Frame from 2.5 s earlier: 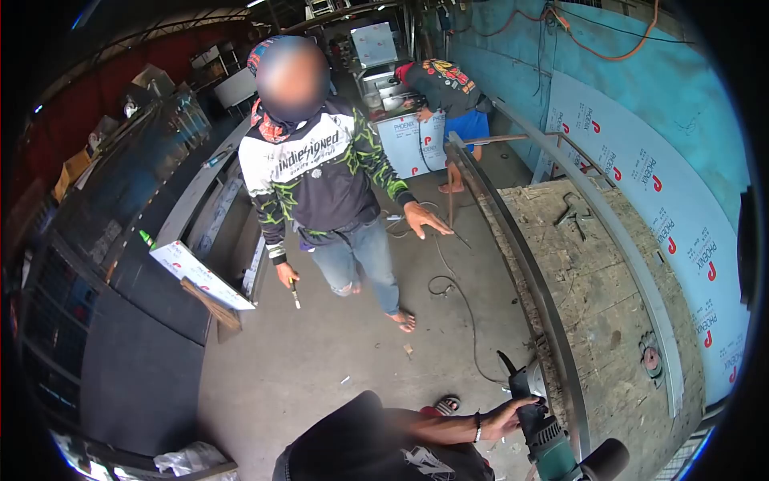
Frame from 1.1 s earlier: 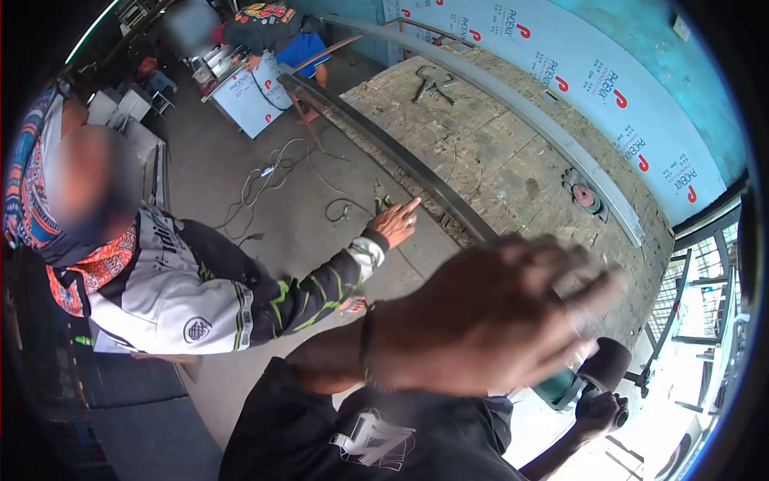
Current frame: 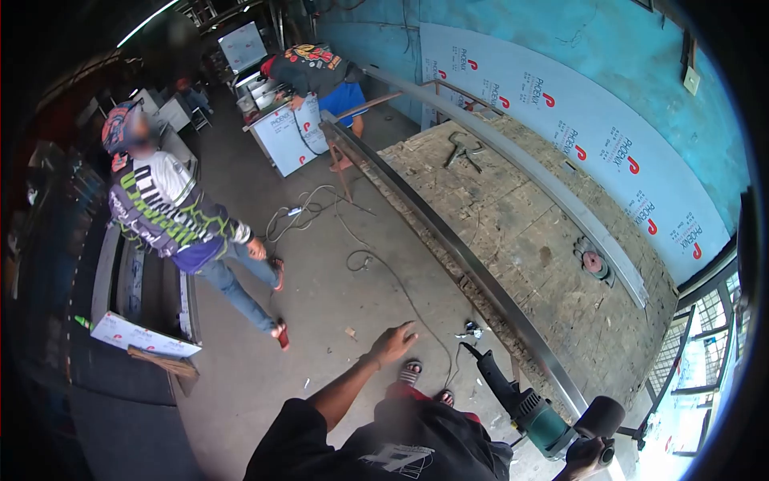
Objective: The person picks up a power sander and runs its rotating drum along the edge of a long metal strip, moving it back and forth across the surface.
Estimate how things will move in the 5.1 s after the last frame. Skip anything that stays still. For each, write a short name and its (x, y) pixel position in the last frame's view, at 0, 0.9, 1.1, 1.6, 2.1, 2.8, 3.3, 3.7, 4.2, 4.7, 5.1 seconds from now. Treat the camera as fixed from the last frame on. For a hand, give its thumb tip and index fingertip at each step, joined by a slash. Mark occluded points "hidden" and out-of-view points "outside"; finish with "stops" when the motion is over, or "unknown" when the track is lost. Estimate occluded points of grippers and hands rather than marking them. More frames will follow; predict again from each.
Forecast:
green power drum sander: (544, 427) (425, 320) (400, 308) (386, 278) (470, 238) (533, 245) (539, 244) (535, 257) (524, 247) (546, 249) (567, 250)
left hand: (417, 333)/(414, 318) (377, 341)/(379, 300) (358, 338)/(359, 304) (349, 325)/(341, 303) (412, 271)/(390, 259) (486, 264)/(467, 271) (406, 243)/(411, 243) (439, 220)/(433, 224) (474, 278)/(461, 282) (516, 270)/(504, 268) (532, 260)/(521, 252)
right hand: (601, 434)/(595, 440) (487, 302)/(494, 306) (455, 278)/(462, 282) (431, 244)/(441, 242) (520, 215)/(518, 221) (589, 246)/(585, 253) (597, 240)/(595, 247) (593, 248)/(592, 251) (580, 240)/(577, 248) (590, 255)/(584, 258) (616, 277)/(605, 277)

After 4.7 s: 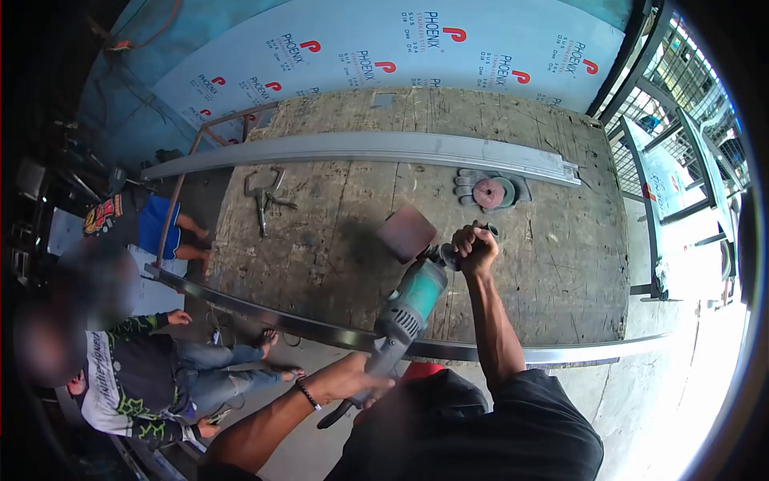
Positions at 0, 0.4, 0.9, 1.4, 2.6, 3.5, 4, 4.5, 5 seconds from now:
green power drum sander: (416, 296) (443, 274) (478, 269) (457, 271) (453, 279) (453, 280) (450, 281) (319, 349) (171, 430)
left hand: (394, 381)/(382, 382) (404, 352)/(385, 349) (442, 323)/(431, 319) (413, 330)/(407, 317) (406, 314)/(396, 298) (402, 313)/(390, 295) (404, 328)/(390, 308) (270, 378)/(265, 376) (186, 452)/(189, 431)
right hand: (479, 226)/(474, 236) (532, 226)/(517, 237) (571, 247)/(552, 252) (557, 234)/(544, 246) (549, 259)/(531, 265) (548, 255)/(528, 264) (533, 235)/(520, 243) (375, 242)/(402, 259) (127, 400)/(147, 408)

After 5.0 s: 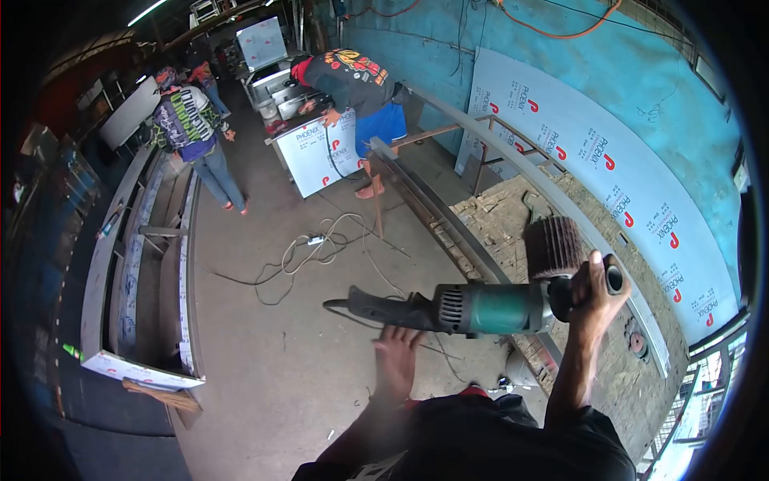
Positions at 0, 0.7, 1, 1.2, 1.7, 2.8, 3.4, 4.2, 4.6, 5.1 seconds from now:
green power drum sander: (495, 308) (309, 257) (346, 213) (384, 179) (448, 133) (371, 173) (420, 176) (367, 143) (350, 136) (378, 153)
left hand: (370, 333)/(402, 316) (177, 243)/(204, 239) (224, 193)/(250, 197) (271, 151)/(293, 159) (366, 105)/(387, 114) (343, 224)/(341, 221) (243, 173)/(245, 182) (254, 167)/(248, 170) (280, 196)/(281, 198) (341, 147)/(364, 153)
right hand: (596, 249)/(594, 276) (441, 191)/(436, 226) (439, 165)/(442, 192) (464, 154)/(465, 176) (543, 142)/(532, 161) (443, 126)/(431, 149) (487, 149)/(484, 167) (411, 123)/(408, 138) (383, 128)/(379, 139) (396, 128)/(397, 145)

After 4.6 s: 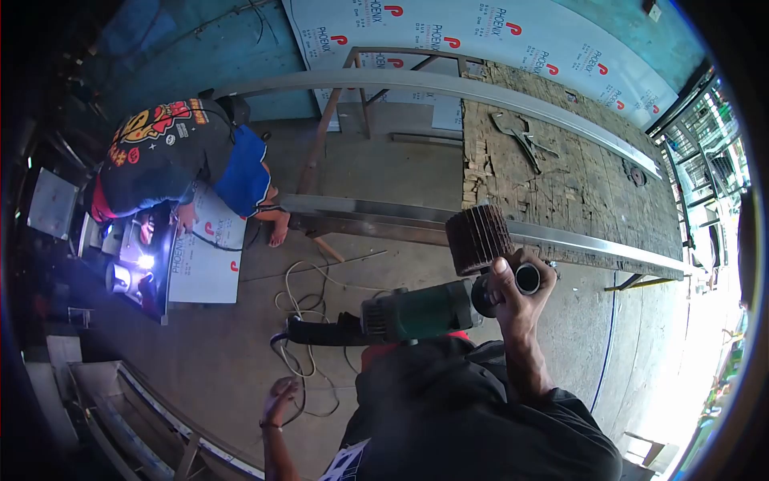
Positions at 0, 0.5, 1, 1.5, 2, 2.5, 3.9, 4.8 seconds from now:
green power drum sander: (427, 311) (453, 270) (477, 265) (429, 248) (412, 241) (416, 236) (551, 252) (497, 248)
left hand: (288, 384)/(286, 379) (335, 293)/(369, 263) (356, 255)/(389, 248) (307, 246)/(339, 240) (308, 236)/(339, 232) (314, 227)/(343, 225) (468, 231)/(486, 240) (403, 228)/(423, 237)
right hand: (496, 255)/(501, 277) (518, 238)/(528, 259) (535, 240)/(541, 261) (484, 224)/(496, 246) (465, 218)/(478, 238) (465, 214)/(478, 233) (597, 243)/(596, 258) (550, 241)/(555, 255)

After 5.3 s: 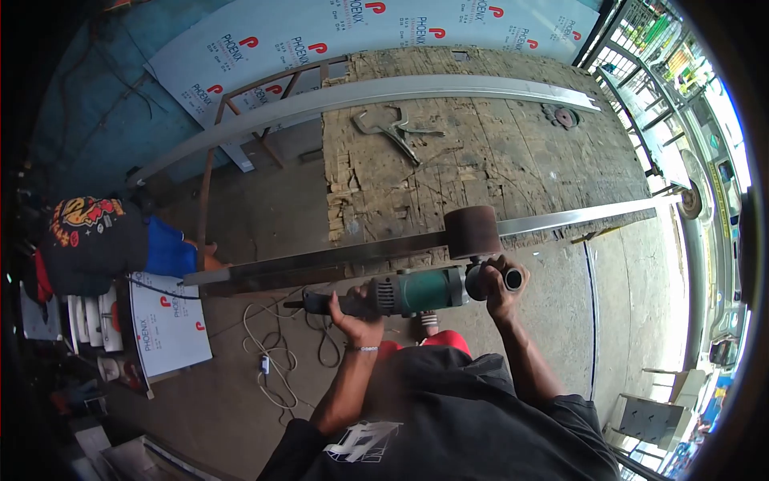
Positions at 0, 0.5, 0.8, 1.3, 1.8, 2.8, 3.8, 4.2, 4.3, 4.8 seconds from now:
green power drum sander: (423, 290) (268, 323) (343, 306) (517, 269) (362, 318) (589, 243) (595, 243) (641, 228) (640, 228) (554, 264)
left hand: (329, 289)/(352, 291) (203, 335)/(221, 334) (261, 313)/(280, 314) (429, 267)/(448, 267) (272, 336)/(286, 331) (526, 241)/(536, 241) (538, 247)/(544, 248) (606, 222)/(610, 223) (603, 225)/(607, 225) (487, 271)/(496, 271)
right hand: (487, 266)/(492, 278) (302, 309)/(316, 314) (388, 288)/(403, 295) (576, 249)/(575, 259) (416, 298)/(429, 303) (630, 225)/(629, 235) (630, 226)/(629, 234) (666, 220)/(667, 227) (665, 220)/(666, 226) (593, 247)/(594, 250)

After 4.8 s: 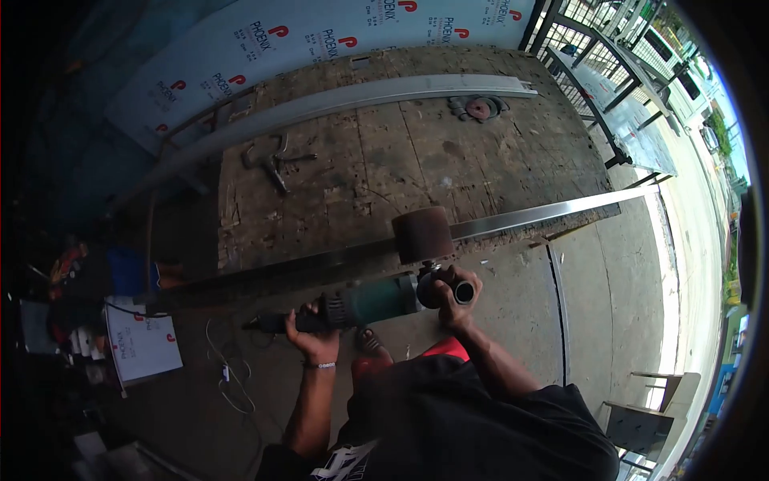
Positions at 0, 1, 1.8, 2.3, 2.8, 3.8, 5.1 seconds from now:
green power drum sander: (373, 301) (344, 301) (169, 333) (196, 325) (137, 331) (110, 327) (100, 331)
left hand: (290, 306)/(307, 305) (272, 297)/(288, 295) (142, 335)/(150, 332) (170, 315)/(180, 315) (122, 328)/(128, 328) (95, 324)/(101, 324) (85, 331)/(91, 332)
right hand: (436, 279)/(445, 281) (416, 273)/(419, 284) (182, 316)/(190, 321) (214, 306)/(223, 316) (142, 320)/(148, 324) (118, 316)/(123, 323) (104, 317)/(113, 321)

